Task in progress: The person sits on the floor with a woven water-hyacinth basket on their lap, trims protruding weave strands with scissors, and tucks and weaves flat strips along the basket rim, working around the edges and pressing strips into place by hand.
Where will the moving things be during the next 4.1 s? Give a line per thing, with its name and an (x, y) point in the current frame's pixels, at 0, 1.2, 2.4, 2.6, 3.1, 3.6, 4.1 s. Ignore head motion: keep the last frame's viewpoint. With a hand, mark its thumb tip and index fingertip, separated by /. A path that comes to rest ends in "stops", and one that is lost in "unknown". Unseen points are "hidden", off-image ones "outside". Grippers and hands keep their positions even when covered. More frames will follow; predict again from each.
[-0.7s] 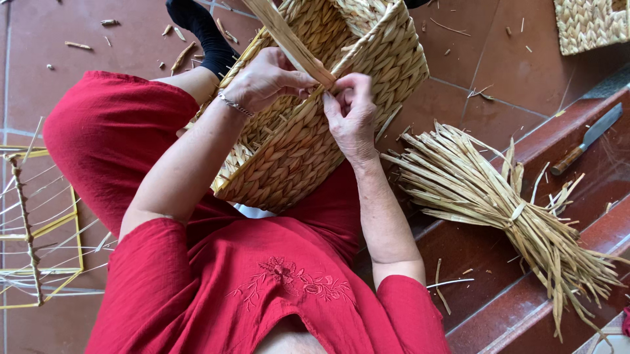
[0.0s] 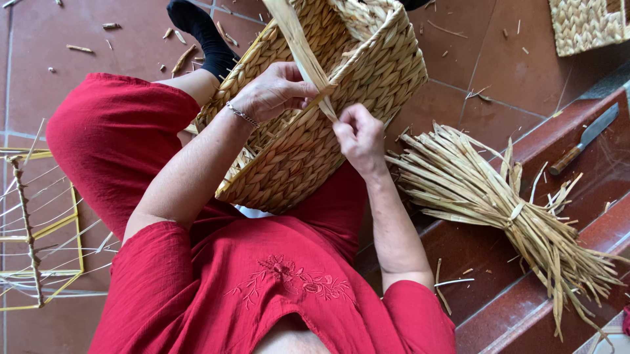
flat dried water-hyacinth strip: (300, 49) (336, 141) (271, 138) (257, 124) (258, 57) (257, 53) (255, 48)
left hand: (318, 88)/(321, 84) (318, 88)/(313, 91) (302, 85)/(300, 76) (294, 72)/(298, 75) (195, 10)/(191, 15) unknown
right hand: (343, 122)/(344, 126) (343, 152)/(347, 141) (304, 117)/(305, 111) (317, 89)/(319, 75) (312, 105)/(321, 69) stops

